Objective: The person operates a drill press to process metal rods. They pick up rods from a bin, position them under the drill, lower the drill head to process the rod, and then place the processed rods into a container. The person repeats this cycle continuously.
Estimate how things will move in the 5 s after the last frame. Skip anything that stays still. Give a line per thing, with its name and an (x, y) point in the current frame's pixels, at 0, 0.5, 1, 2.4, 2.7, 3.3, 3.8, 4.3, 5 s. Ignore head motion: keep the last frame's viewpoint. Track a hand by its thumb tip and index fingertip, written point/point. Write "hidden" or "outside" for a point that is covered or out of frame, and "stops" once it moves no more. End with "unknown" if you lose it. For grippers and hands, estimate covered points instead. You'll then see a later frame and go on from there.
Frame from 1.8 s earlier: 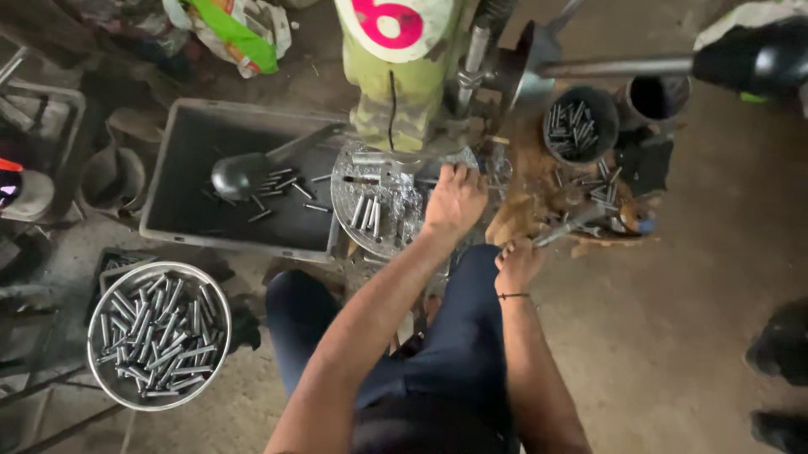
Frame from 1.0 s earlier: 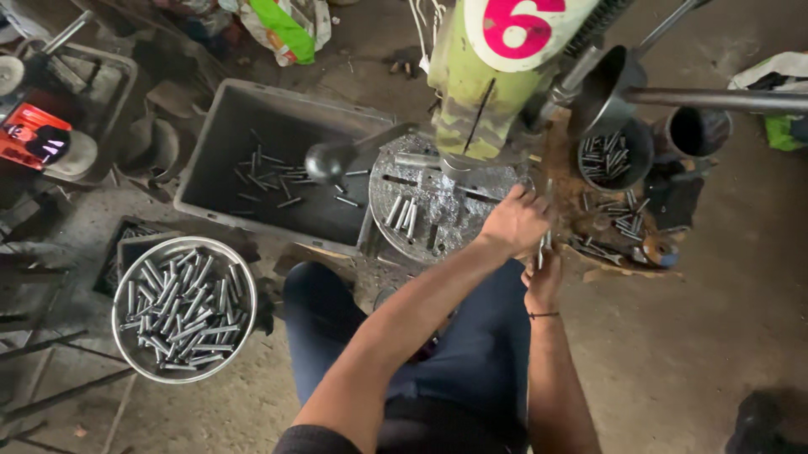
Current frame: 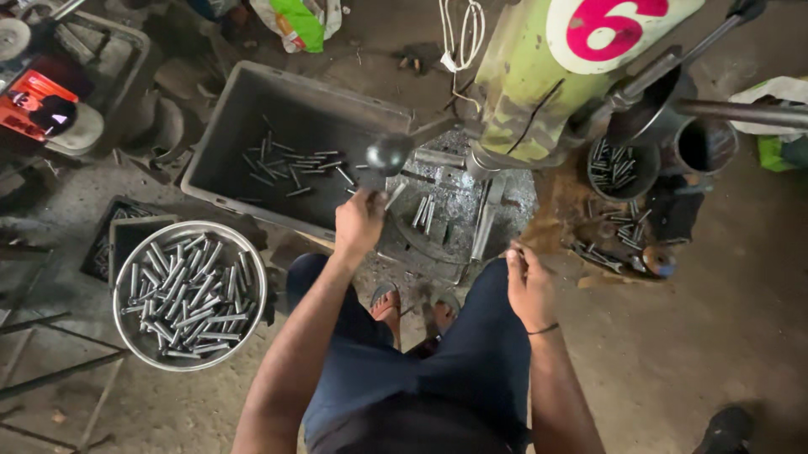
spoked drill press feed handle: (667, 107) (667, 107) (667, 107) (676, 92) (668, 96) (663, 101) (663, 100) (663, 96) (654, 97)
left hand: (388, 198)/(381, 194) (379, 215)/(375, 208) (413, 183)/(417, 179) (461, 213)/(447, 177) (459, 212)/(447, 182) (461, 218)/(458, 165) (469, 227)/(471, 186) (477, 220)/(467, 195) (441, 215)/(428, 204)
right hand: (509, 253)/(512, 242) (511, 268)/(517, 261) (519, 268)/(523, 260) outside outside/(807, 26) outside/(759, 67) (801, 59)/(749, 69) (793, 75)/(750, 71) (777, 105)/(741, 84)

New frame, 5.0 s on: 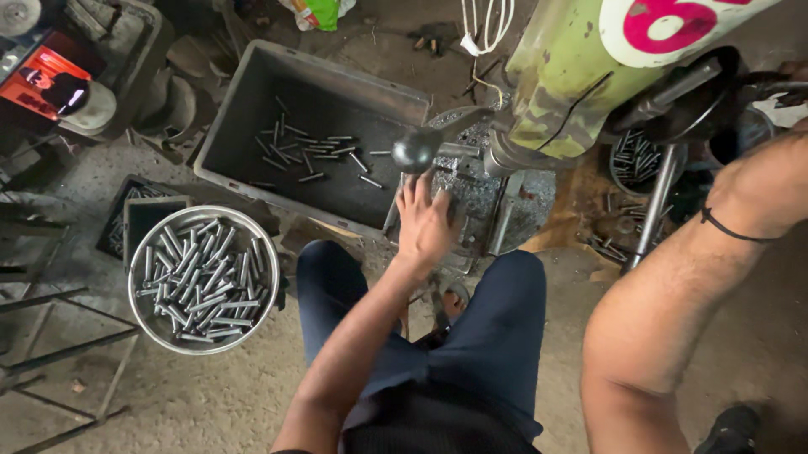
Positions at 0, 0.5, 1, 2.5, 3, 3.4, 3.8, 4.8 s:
spoked drill press feed handle: (704, 95) (701, 96) (698, 99) (696, 107) (696, 108) (698, 110) stops
left hand: (458, 208)/(446, 196) (466, 225)/(459, 201) (517, 202)/(501, 170) (499, 223)/(484, 193) (413, 180)/(385, 153) (484, 242)/(483, 216) (510, 228)/(501, 195) (519, 230)/(501, 194)
right hand: outside/(798, 80) outside/(793, 82) outside/(776, 102) outside/(766, 115) (794, 137)/(760, 139) unknown

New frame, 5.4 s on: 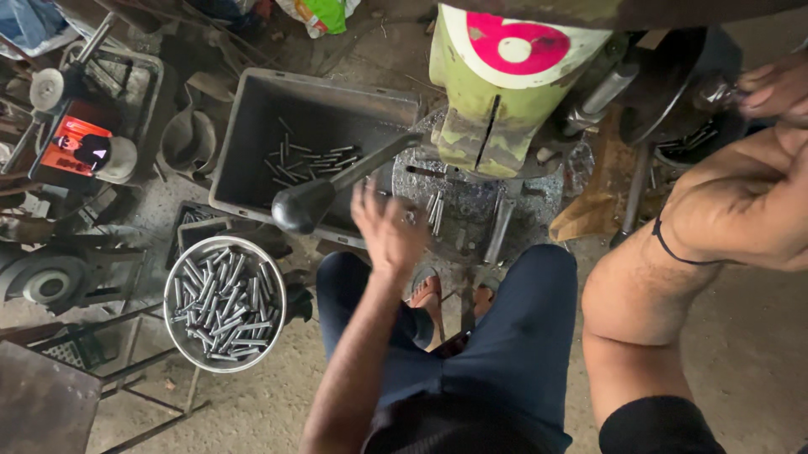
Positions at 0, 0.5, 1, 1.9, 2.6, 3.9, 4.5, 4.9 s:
long steel wrench: (500, 227) (500, 227) (500, 227) (514, 223) (504, 240) (616, 235) (669, 231) (605, 230)
left hand: (424, 208)/(409, 201) (394, 220)/(368, 207) (401, 227)/(384, 200) (493, 277)/(508, 257) (441, 282)/(452, 273) (540, 259)/(573, 246) (592, 206)/(589, 186) (581, 206)/(584, 190)
right hand: outside/(758, 121) (807, 161)/(756, 104) unknown

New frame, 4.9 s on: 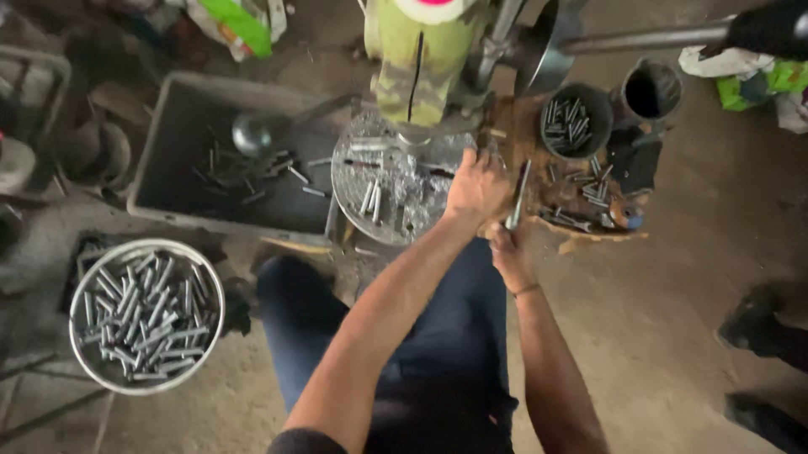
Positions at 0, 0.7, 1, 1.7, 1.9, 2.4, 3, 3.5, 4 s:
long steel wrench: (519, 195) (552, 216) (541, 205) (448, 192) stops
short steel rod: (366, 198) (366, 198) (366, 198) (366, 198) (366, 198) (372, 236) (378, 167) hidden hidden
left hand: (499, 185)/(500, 173) (491, 181)/(491, 172) (474, 174)/(475, 169) (424, 245)/(433, 225) (384, 224)/(372, 216) (375, 258)/(364, 252) (363, 181)/(363, 174) (363, 159)/(365, 149) (356, 177)/(361, 133)
right hand: (548, 207)/(526, 205) (526, 207)/(513, 209) (516, 207)/(505, 210) (455, 213)/(463, 194) (454, 210)/(460, 198) (480, 232)/(486, 225) (482, 229)/(487, 222) (499, 225)/(502, 219) (488, 212)/(492, 206)

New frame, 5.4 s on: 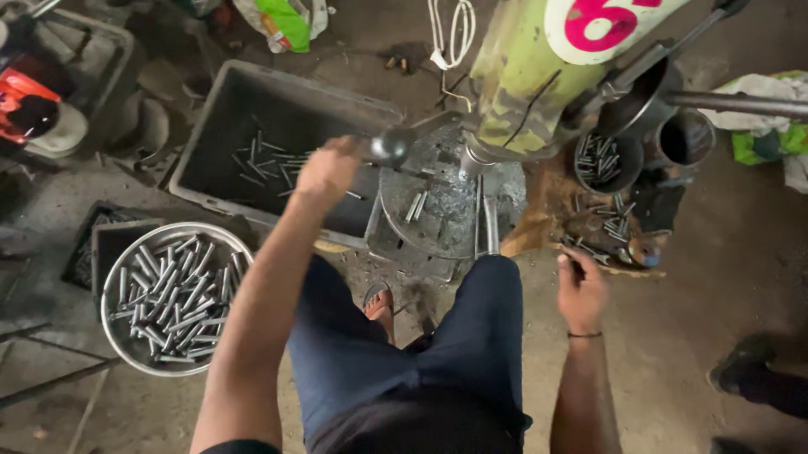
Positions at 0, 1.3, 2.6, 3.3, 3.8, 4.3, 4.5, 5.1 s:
left hand: (358, 161)/(362, 150) (375, 157)/(378, 145) (367, 160)/(374, 150) (391, 170)/(393, 165) (371, 164)/(376, 152) (388, 162)/(393, 154) (394, 160)/(401, 152) (368, 157)/(372, 140)
right hand: (562, 258)/(567, 251) (572, 255)/(578, 250) (590, 258)/(596, 254) (587, 261)/(596, 258) (601, 266)/(609, 264) (612, 266)/(620, 265) (602, 264)/(609, 262) (615, 284)/(622, 283)

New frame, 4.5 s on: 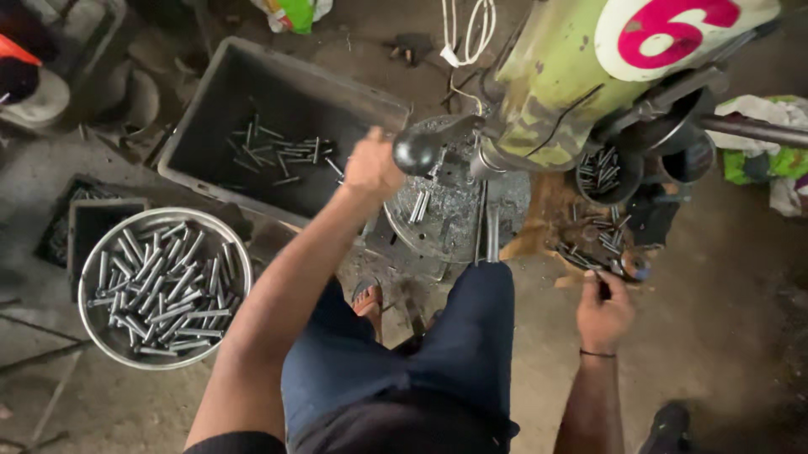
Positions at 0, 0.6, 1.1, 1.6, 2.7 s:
left hand: (398, 157)/(406, 149) (373, 153)/(378, 135) (396, 152)/(380, 140) (390, 142)/(378, 128) (403, 153)/(390, 146)
right hand: (599, 278)/(606, 276) (610, 298)/(617, 298) (598, 293)/(603, 293) (602, 290)/(607, 288) (606, 282)/(611, 281)

